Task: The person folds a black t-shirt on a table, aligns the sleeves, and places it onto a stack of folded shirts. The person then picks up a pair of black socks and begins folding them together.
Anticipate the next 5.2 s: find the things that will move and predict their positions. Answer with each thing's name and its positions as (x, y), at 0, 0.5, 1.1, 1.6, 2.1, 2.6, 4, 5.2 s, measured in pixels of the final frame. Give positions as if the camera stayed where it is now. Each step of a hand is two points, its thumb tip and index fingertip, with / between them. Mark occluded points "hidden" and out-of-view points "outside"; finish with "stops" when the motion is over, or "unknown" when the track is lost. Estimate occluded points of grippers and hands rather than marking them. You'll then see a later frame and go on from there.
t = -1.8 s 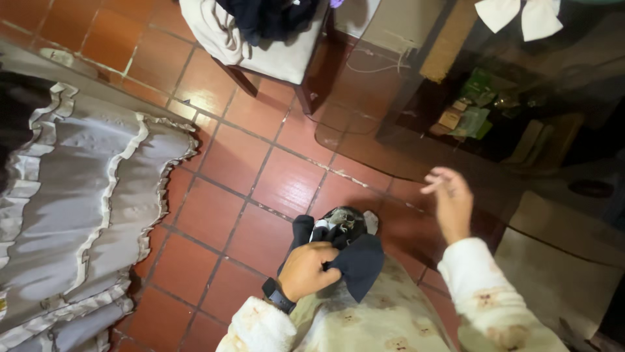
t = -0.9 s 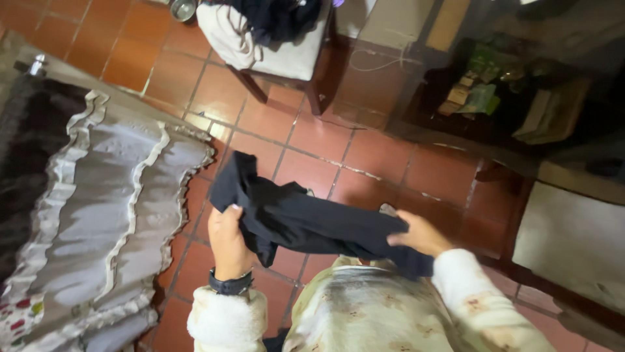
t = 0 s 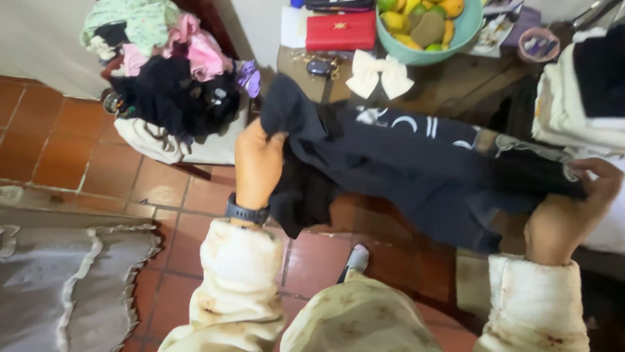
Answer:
black t-shirt with robot print: (420, 171) (416, 144) (394, 172) (390, 169) (387, 160) (367, 155) (381, 164) (388, 167)
left hand: (285, 132)/(287, 114) (300, 179)/(297, 185) (272, 230)/(273, 221) (309, 229)/(303, 219) (316, 225)/(322, 222) (282, 224)/(267, 211) (255, 209)/(242, 202) (417, 221)/(419, 194)
right hand: (554, 205)/(567, 176) (540, 212)/(535, 217) (473, 240)/(494, 219) (480, 248)/(489, 212) (308, 164)/(301, 150) (294, 147)/(292, 137) (395, 222)/(408, 197) (496, 285)/(493, 289)

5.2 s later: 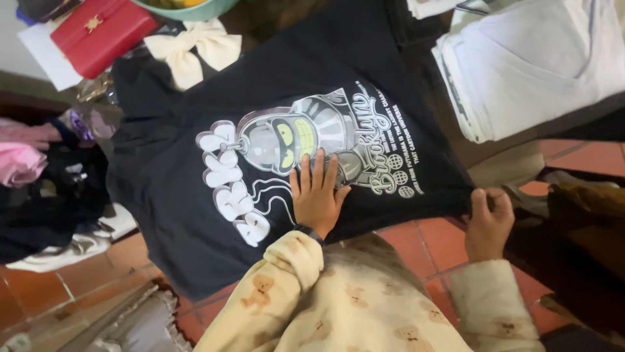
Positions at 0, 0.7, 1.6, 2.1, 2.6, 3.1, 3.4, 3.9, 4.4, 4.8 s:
black t-shirt with robot print: (288, 147) (283, 132) (292, 145) (282, 143) (276, 139) (286, 131) (284, 138) (285, 132) (285, 127) (286, 134)
left hand: (348, 186)/(333, 157) (252, 144)/(247, 123) (211, 66)/(206, 59) (204, 74)/(196, 48) (250, 250)/(247, 242) (277, 256)/(275, 250) (265, 232)/(263, 232) (258, 253)/(259, 243) (199, 142)/(198, 134) (199, 40)/(190, 27)
right hand: (468, 191)/(468, 197) (373, 220)/(371, 214) (330, 257)/(330, 258) (326, 256)/(322, 250) (310, 261)/(308, 251) (328, 243)/(325, 247) (289, 255)/(291, 249) (259, 284)/(257, 276) (291, 260)/(293, 251) (312, 276)/(303, 256)

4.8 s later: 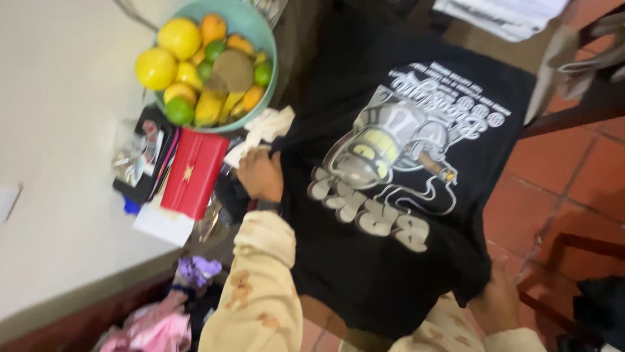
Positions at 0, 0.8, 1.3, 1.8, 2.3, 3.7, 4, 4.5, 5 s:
black t-shirt with robot print: (379, 161) (367, 158) (369, 165) (358, 163) (366, 170) (371, 172) (377, 175) (372, 171) (393, 175)
left hand: (277, 151)/(266, 149) (258, 142)/(254, 144) (275, 134)/(271, 145) (260, 135)/(260, 138) (257, 129)/(254, 134) (272, 126)/(268, 126) (281, 122)/(276, 123) (277, 118)/(271, 121) (291, 117)/(285, 121)
right hand: (501, 256)/(473, 247) (490, 244)/(481, 251) (480, 233)/(470, 232) (484, 226)/(473, 223) (501, 220)/(492, 214) (515, 202)/(504, 197) (527, 198)/(515, 191) (536, 171)/(519, 164) (541, 161)/(519, 159)

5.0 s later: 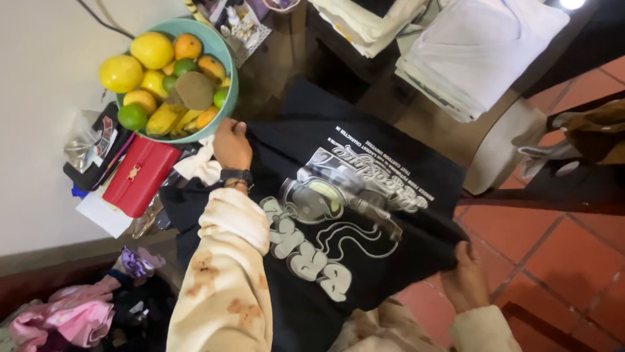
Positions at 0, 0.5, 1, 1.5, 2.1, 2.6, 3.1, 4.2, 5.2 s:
black t-shirt with robot print: (327, 210) (326, 213) (324, 213) (322, 206) (333, 199) (334, 201) (335, 204) (338, 207) (325, 200)
left hand: (246, 124)/(241, 126) (264, 115)/(258, 116) (273, 117)/(267, 120) (286, 118)/(276, 120) (288, 94)/(283, 91) (293, 86)/(289, 89) (306, 98)/(303, 99) (318, 93)/(312, 88) (316, 63)/(302, 40)
right hand: (466, 239)/(452, 229) (476, 228)/(462, 220) (482, 218)/(466, 211) (488, 217)/(474, 212) (511, 204)/(497, 196) (517, 201)/(506, 195) (520, 200)/(507, 196) (525, 203)/(520, 199) (493, 191)/(494, 183)

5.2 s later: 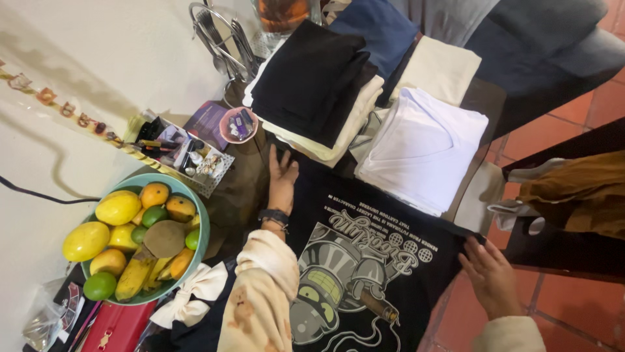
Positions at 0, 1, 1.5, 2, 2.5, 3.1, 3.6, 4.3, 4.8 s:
black t-shirt with robot print: (332, 293) (307, 311) (315, 314) (316, 334) (290, 350) outside (326, 332) (325, 302) (329, 305)
left hand: (294, 165)/(277, 148) outside outside outside outside outside outside outside outside
right hand: (483, 247)/(481, 237) (398, 333)/(381, 304) outside/(357, 340) outside outside outside outside (431, 350)/(422, 341) (425, 295)/(419, 297)

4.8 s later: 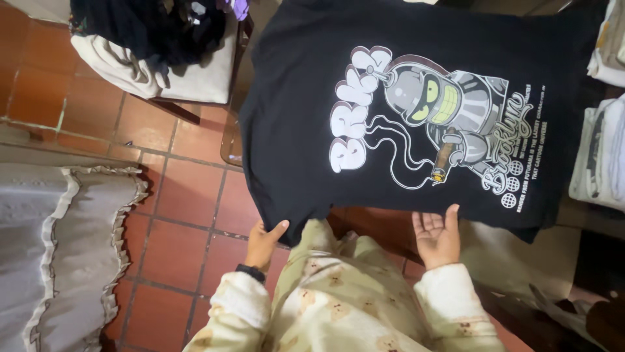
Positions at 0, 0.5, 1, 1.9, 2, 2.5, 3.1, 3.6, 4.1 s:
black t-shirt with robot print: (415, 112) (414, 107) (416, 103) (411, 77) (411, 83) (387, 71) (396, 77) stops
left hand: (285, 222)/(284, 214) (262, 217)/(263, 214) (239, 169)/(234, 154) (237, 171)/(244, 147) (238, 179)/(248, 151) (250, 168)/(246, 156) (252, 169)/(243, 146) (245, 163)/(241, 143) (247, 157)/(232, 139)
right hand: (456, 206)/(442, 202) (503, 219)/(489, 230) (562, 201)/(564, 204) (312, 106)/(327, 83) (304, 113)/(326, 86) (355, 71)/(354, 62) (335, 74)/(340, 67) (345, 56)/(347, 46) (350, 44)/(354, 34)

